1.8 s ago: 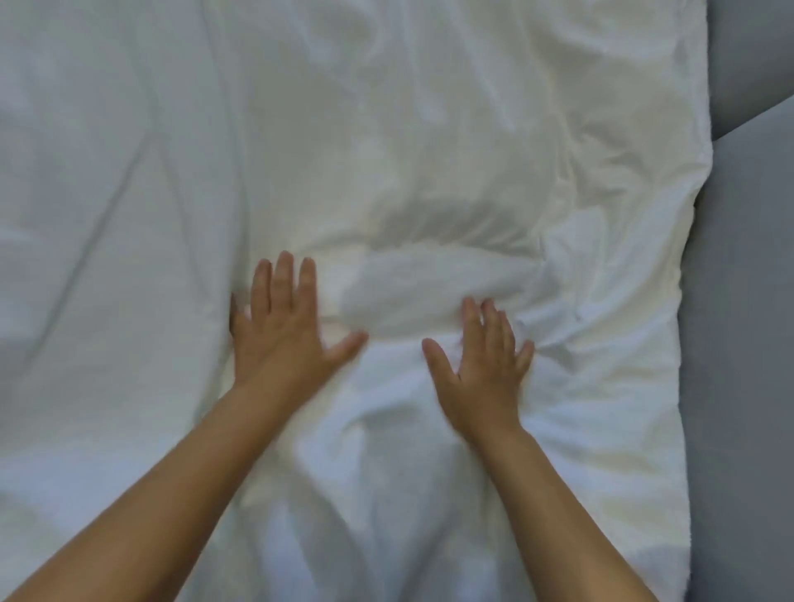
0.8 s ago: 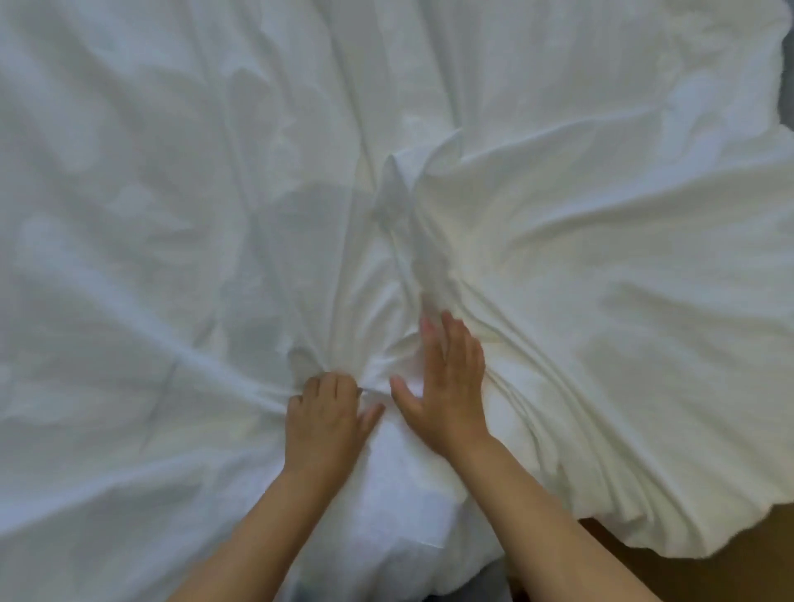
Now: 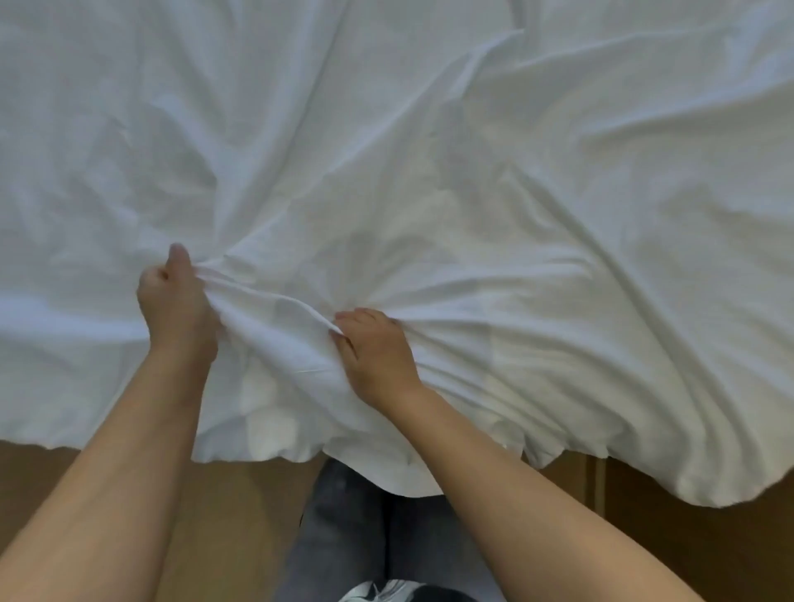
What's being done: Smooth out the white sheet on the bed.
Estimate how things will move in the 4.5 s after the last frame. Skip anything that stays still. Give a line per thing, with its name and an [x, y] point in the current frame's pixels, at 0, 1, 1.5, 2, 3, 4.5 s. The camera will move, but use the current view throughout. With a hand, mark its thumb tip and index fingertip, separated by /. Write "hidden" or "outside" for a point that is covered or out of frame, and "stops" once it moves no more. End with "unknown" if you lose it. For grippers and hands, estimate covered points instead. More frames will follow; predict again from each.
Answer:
white sheet (duvet cover with duvet inside): [385, 186] [394, 254] [538, 273] [555, 277] [198, 229] outside
left hand: [174, 244]/[188, 266] [388, 490]/[418, 419] [497, 413]/[529, 372] [520, 449]/[553, 413] [141, 365]/[146, 365] outside
right hand: [336, 322]/[335, 325] [494, 474]/[501, 459] [657, 414]/[604, 412] [677, 456]/[684, 463] [198, 384]/[224, 334] outside

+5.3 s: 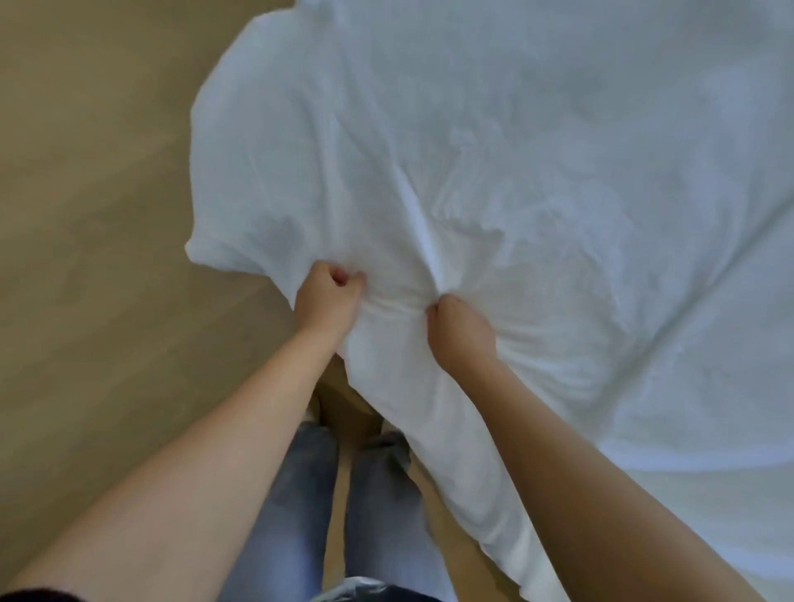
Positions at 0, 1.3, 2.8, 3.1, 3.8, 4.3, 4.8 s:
white sheet (duvet cover with duvet inside): [546, 211] outside outside outside outside outside outside
left hand: [361, 268]/[346, 273] outside outside outside outside outside outside
right hand: [437, 301]/[439, 313] outside outside [579, 5]/[582, 0] outside outside outside

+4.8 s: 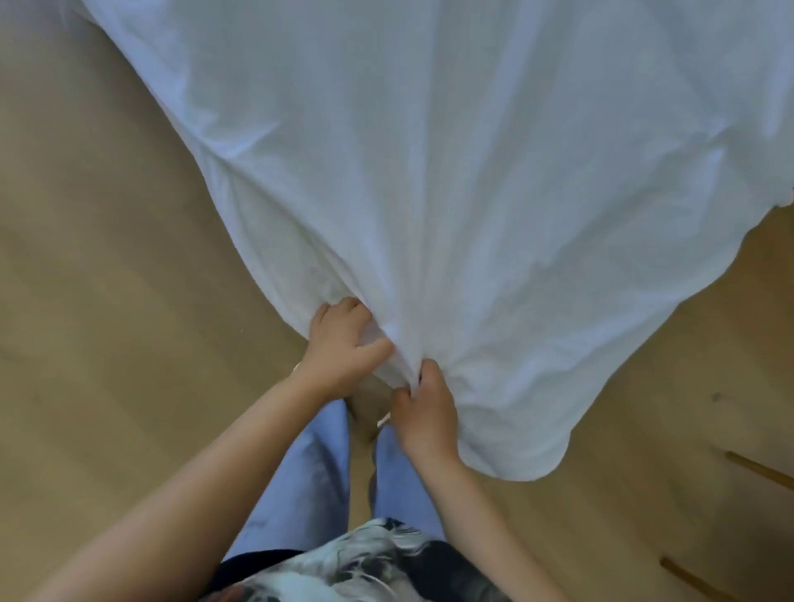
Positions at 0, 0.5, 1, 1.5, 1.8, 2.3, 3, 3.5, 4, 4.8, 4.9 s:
white sheet (duvet cover with duvet inside): [447, 161] [493, 227] [524, 244] [548, 258] [560, 262] [701, 266] outside outside outside hidden hidden
left hand: [396, 340]/[386, 316] [489, 393]/[441, 340] [548, 465]/[481, 435] [507, 445]/[504, 467] [527, 444]/[492, 462] [650, 418]/[631, 469] [714, 535]/[716, 544] outside outside outside outside
right hand: [402, 390]/[401, 370] [480, 427]/[498, 418] [526, 439]/[503, 438] [537, 492]/[525, 528] [547, 448]/[513, 459] [651, 487]/[630, 522] [750, 585]/outside outside [782, 452]/[757, 423] outside outside

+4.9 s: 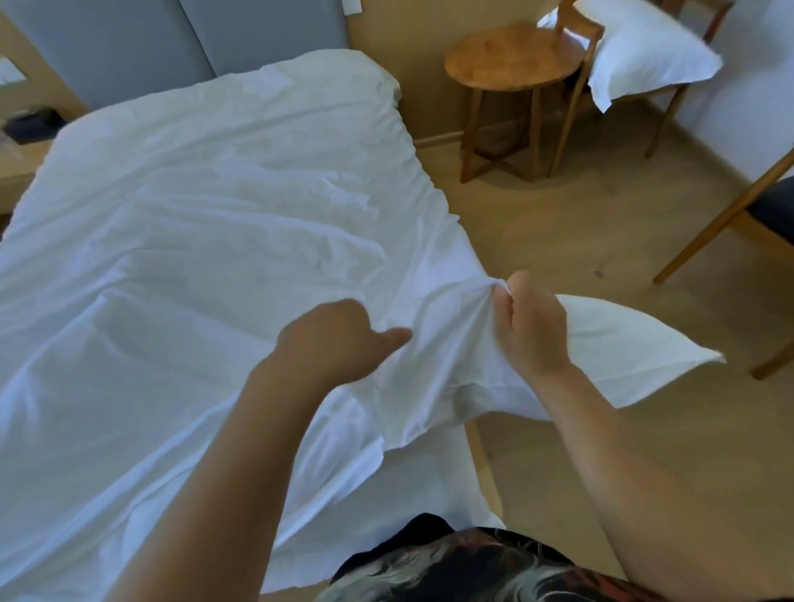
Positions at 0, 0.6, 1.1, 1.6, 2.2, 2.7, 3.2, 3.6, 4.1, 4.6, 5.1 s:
white sheet (duvet cover with duvet inside): [217, 267] [266, 253] [297, 240] [312, 232] [301, 235] [342, 241] [344, 244] [343, 243] [353, 240] [333, 250] [355, 263]
left hand: [410, 332]/[363, 354] [488, 303]/[465, 305] [543, 326]/[501, 347] [553, 261]/[534, 255] [551, 287]/[530, 302] [542, 293]/[547, 318] [560, 355]/[562, 381] [564, 333]/[549, 356] [557, 344]/[549, 384] [464, 439]/[445, 440] [585, 409]/[545, 449]
right hand: [503, 280]/[509, 302] [569, 341]/[574, 369] [608, 320]/[587, 313] [602, 326]/[580, 333] [586, 320]/[560, 310] [657, 366]/[638, 352] [597, 358]/[579, 357] [589, 355]/[577, 358] [595, 366]/[606, 352] [557, 384]/[569, 381] [596, 439]/[609, 425]

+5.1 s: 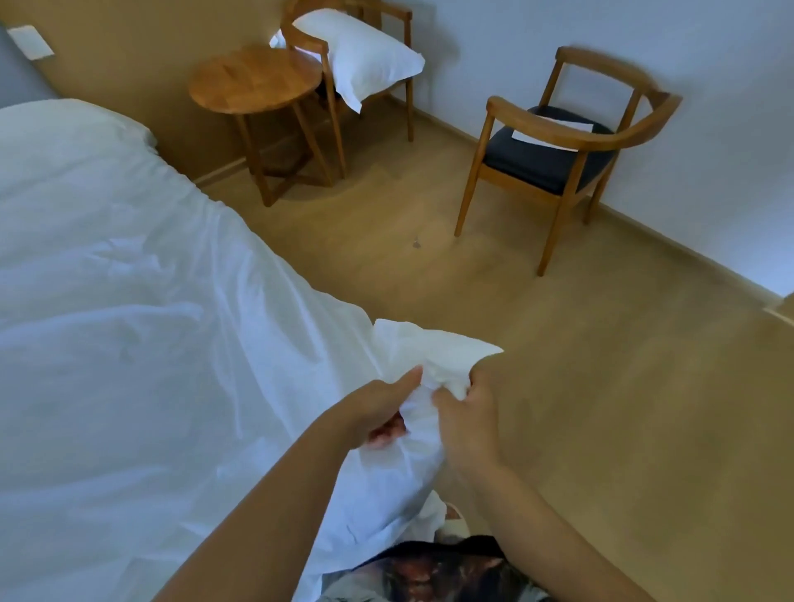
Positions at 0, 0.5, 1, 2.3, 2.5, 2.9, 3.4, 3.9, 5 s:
white sheet (duvet cover with duvet inside): [136, 341] [152, 332] [143, 340] [218, 464] [180, 493] [109, 595] outside outside outside
left hand: [423, 366]/[407, 416] [404, 342]/[426, 345] [413, 376]/[421, 395] [426, 513]/[414, 502] [349, 576]/[323, 537] outside outside outside outside
right hand: [439, 385]/[441, 369] [409, 394]/[408, 382] [417, 388]/[419, 383] [447, 463]/[463, 442] [374, 534]/[369, 494] outside outside outside outside

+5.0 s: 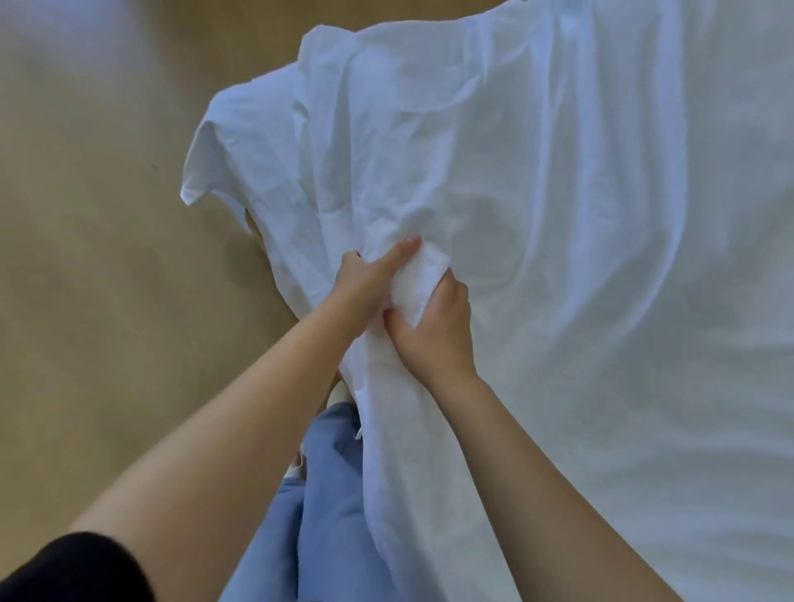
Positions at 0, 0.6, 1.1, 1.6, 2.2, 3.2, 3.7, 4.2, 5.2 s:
white sheet (duvet cover with duvet inside): [583, 248] [523, 166] [497, 87] [420, 67] outside [447, 69] outside [303, 60] [301, 72]
left hand: [416, 233]/[392, 255] [379, 274]/[361, 267] [268, 79]/[264, 84] [233, 118]/[221, 130] [246, 8]/[190, 31] [201, 100]/[174, 119] outside [118, 88]/[112, 95] [164, 141]/[157, 123]
right hand: [385, 304]/[433, 265] [384, 209]/[405, 194] [355, 110]/[375, 107] [275, 135]/[274, 144] [273, 73]/[266, 70] [215, 126]/[258, 116] outside [142, 85]/[172, 116] [142, 99]/[166, 106]

